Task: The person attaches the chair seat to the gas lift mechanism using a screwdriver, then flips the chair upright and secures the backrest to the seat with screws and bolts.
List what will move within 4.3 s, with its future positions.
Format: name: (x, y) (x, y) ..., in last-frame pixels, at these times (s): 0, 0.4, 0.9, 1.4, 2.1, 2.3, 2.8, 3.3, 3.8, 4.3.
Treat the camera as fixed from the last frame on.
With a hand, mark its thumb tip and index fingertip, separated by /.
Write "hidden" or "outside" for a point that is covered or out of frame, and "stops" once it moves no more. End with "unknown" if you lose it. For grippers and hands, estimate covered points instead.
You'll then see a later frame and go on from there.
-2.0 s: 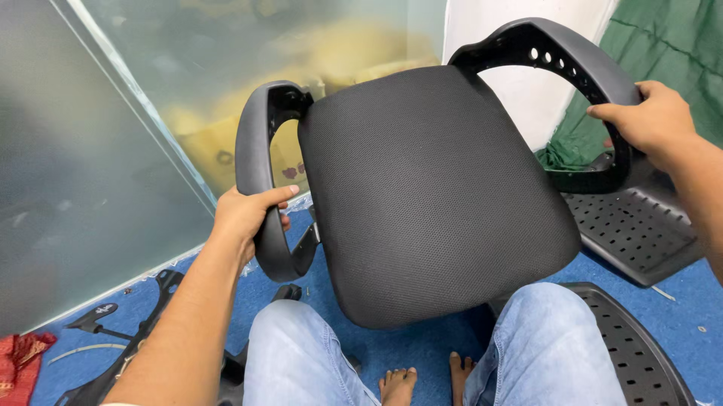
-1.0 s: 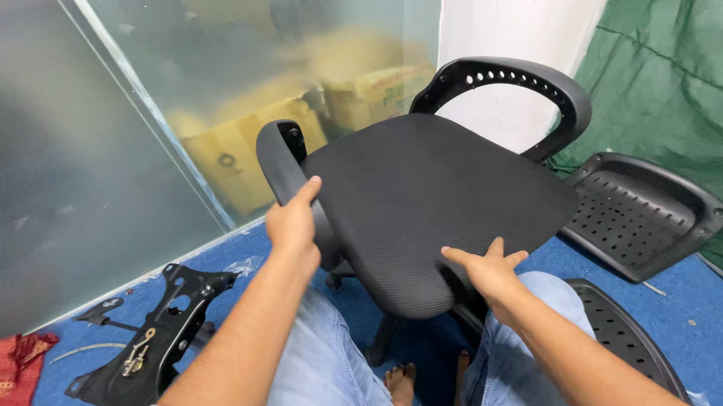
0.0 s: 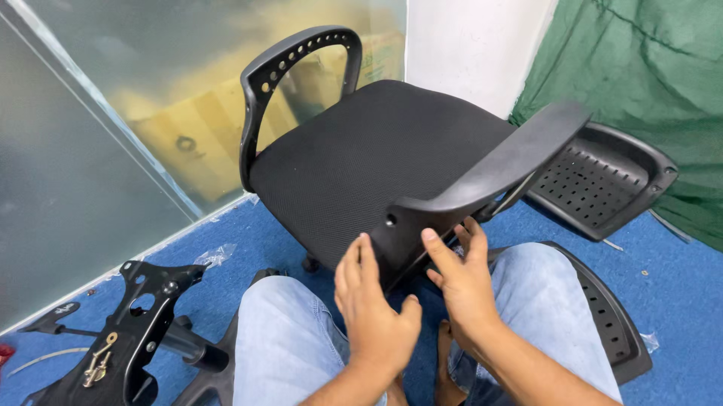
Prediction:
black chair seat with armrests: (378, 169) (384, 175) (385, 172) (385, 175) (392, 169) (398, 171) (403, 168) (402, 170) (403, 166) (401, 173)
black perforated backrest: (601, 316) (601, 316) (601, 316) (601, 316) (601, 316) (601, 316) (601, 316) (555, 255) (567, 257) (624, 247)
left hand: (408, 300)/(361, 242) (368, 260)/(371, 234) (390, 252)/(375, 228) (373, 186)/(364, 195) (427, 181)/(418, 199) (437, 198)/(424, 216) (426, 203)/(412, 219) (419, 197)/(405, 210) (420, 197)/(408, 211) (435, 205)/(422, 218)
right hand: (433, 233)/(465, 220) (524, 174)/(530, 177) (500, 188)/(524, 165) (560, 215)/(552, 216) (569, 285)/(553, 284) (561, 335)/(545, 334) (541, 347)/(526, 344) (530, 354)/(516, 350) (538, 349)/(524, 344) (609, 304)/(593, 296)

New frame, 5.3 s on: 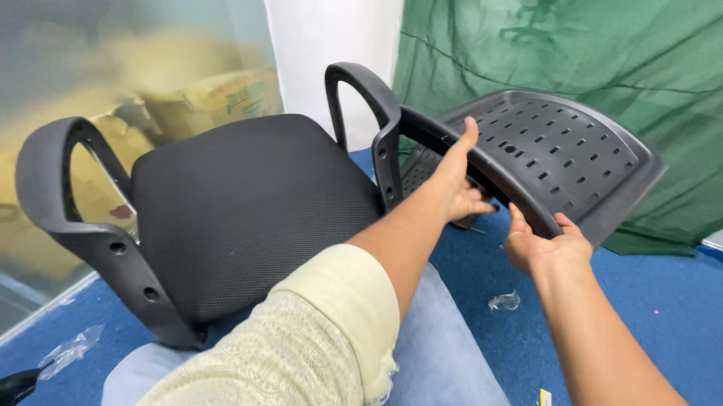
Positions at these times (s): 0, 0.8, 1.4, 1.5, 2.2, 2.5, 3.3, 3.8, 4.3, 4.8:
black chair seat with armrests: (254, 209) (254, 209) (254, 209) (254, 209) (254, 209) (254, 209) (309, 235) (285, 253) stops
black perforated backrest: (542, 158) (425, 67) (256, 96) (248, 101) (246, 135) (264, 130) (258, 129) (250, 128) (283, 133) (280, 138)
left hand: (473, 122)/(489, 163) (395, 164)/(378, 149) (287, 186)/(290, 183) (283, 188)/(287, 187) (215, 265)/(234, 271) (124, 236)/(129, 244) (187, 235)/(194, 236) (154, 234)/(172, 235) (154, 251)/(180, 238) (109, 256)/(169, 229)
right hand: (561, 218)/(549, 202) (482, 190)/(471, 175) (369, 167)/(358, 156) (361, 163)/(349, 156) (346, 180)/(337, 184) (363, 173)/(350, 181) (434, 130)/(419, 150) (450, 151)/(425, 184) (429, 134)/(412, 152) (429, 117)/(394, 156)

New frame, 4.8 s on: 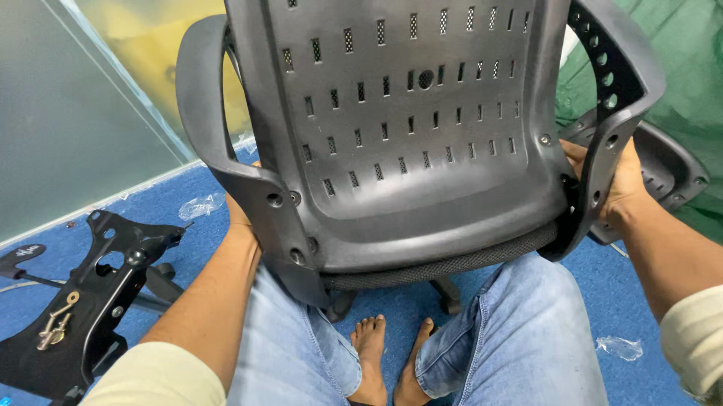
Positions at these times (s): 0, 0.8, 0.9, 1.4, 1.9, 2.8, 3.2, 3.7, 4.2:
black chair seat with armrests: (429, 268) (408, 296) (407, 288) (407, 270) (401, 266) (404, 265) (417, 269) (411, 276) (406, 264)
black perforated backrest: (412, 81) (406, 79) (411, 71) (424, 50) (418, 47) (414, 57) (400, 56) (405, 53) (425, 40)
left hand: (219, 167)/(276, 153) (197, 196)/(249, 167) (195, 173)/(243, 152) (198, 115)/(241, 115) (209, 129)/(251, 139) (186, 116)/(230, 124) (193, 122)/(238, 127) (208, 135)/(260, 138) (224, 123)/(269, 130)
right hand: (637, 111)/(543, 142) (622, 93)/(583, 101) (641, 91)/(580, 102) (658, 116)/(571, 105) (633, 131)/(550, 139) (582, 159)/(538, 174) (576, 156)/(540, 161) (586, 153)/(537, 161) (585, 137)/(537, 154)

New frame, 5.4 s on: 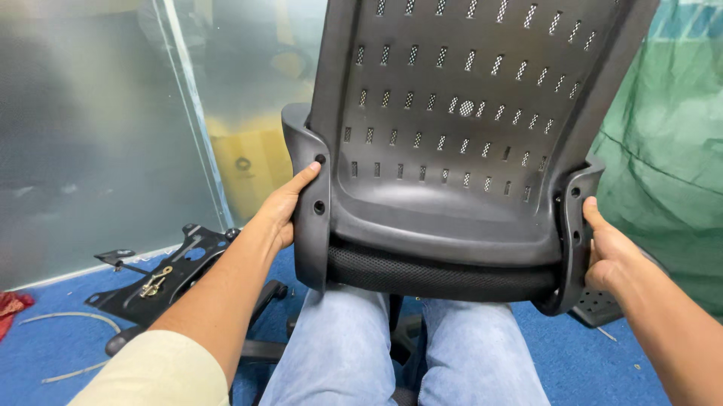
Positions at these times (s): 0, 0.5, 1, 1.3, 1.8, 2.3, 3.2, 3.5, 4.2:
black chair seat with armrests: (435, 277) (438, 275) (436, 273) (436, 270) (436, 269) (449, 273) (445, 282) stops
black perforated backrest: (463, 107) (462, 100) (462, 106) (458, 100) (470, 100) (474, 104) (488, 90) (485, 81) (482, 84)
left hand: (316, 163)/(334, 176) (305, 176)/(324, 182) (308, 180)/(325, 182) (305, 178)/(323, 180) (313, 176)/(332, 180) (316, 177)/(334, 181) (327, 180)/(346, 186) (328, 184)/(344, 187) (338, 203)/(348, 208)
right hand: (589, 198)/(558, 220) (587, 203)/(562, 213) (590, 193)/(557, 212) (590, 186)/(567, 206) (373, 251)/(386, 200) (355, 246)/(385, 199) (345, 122)/(331, 108) (347, 131)/(333, 111) (341, 128)/(323, 104)

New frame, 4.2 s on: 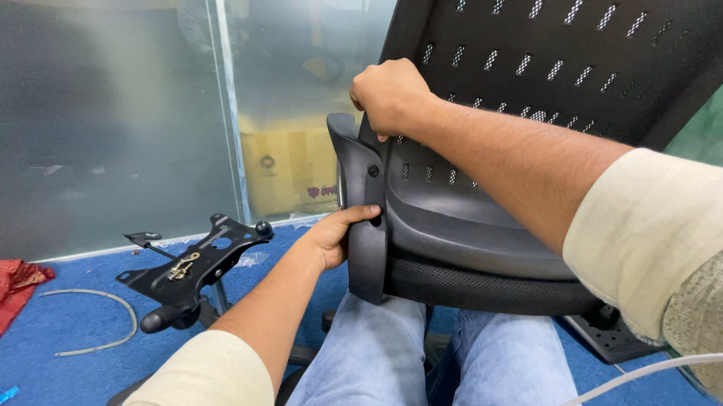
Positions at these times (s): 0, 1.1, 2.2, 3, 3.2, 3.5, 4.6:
black perforated backrest: (537, 101) (538, 108) (536, 113) (528, 120) (530, 119) (529, 113) (530, 109)
left hand: (376, 208)/(384, 214) (378, 212)/(384, 214) (243, 248)/(243, 249) (188, 275)/(170, 273) (183, 272)/(170, 284) (188, 245)/(190, 250) (330, 180)/(370, 210)
right hand: (387, 134)/(371, 109) (358, 172)/(383, 132) (356, 171)/(378, 129) (355, 174)/(379, 133) (355, 175)/(378, 133) (354, 173)/(376, 131) (349, 173)/(370, 133)

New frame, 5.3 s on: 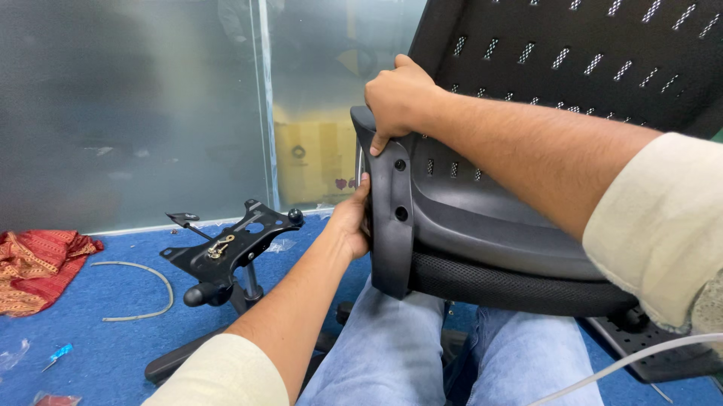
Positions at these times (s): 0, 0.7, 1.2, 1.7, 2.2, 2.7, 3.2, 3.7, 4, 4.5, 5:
black perforated backrest: (571, 96) (567, 83) (558, 87) (556, 91) (559, 91) (560, 91) (566, 93) (563, 94) (563, 90) (569, 72) (566, 82)
left hand: (366, 172)/(392, 185) (365, 169)/(395, 190) (361, 170)/(388, 187) (362, 169)/(387, 192) (364, 168)/(388, 191) (351, 206)/(368, 201) (347, 193)/(363, 196) (365, 165)/(397, 187) stops
right hand: (376, 158)/(395, 121) (393, 159)/(406, 116) (391, 161)/(403, 116) (391, 160)/(398, 116) (391, 158)/(390, 117) (391, 156)/(392, 117) (391, 156)/(390, 120) (390, 158)/(385, 117) (392, 157)/(395, 120) (402, 160)/(413, 107) (397, 158)/(411, 105)

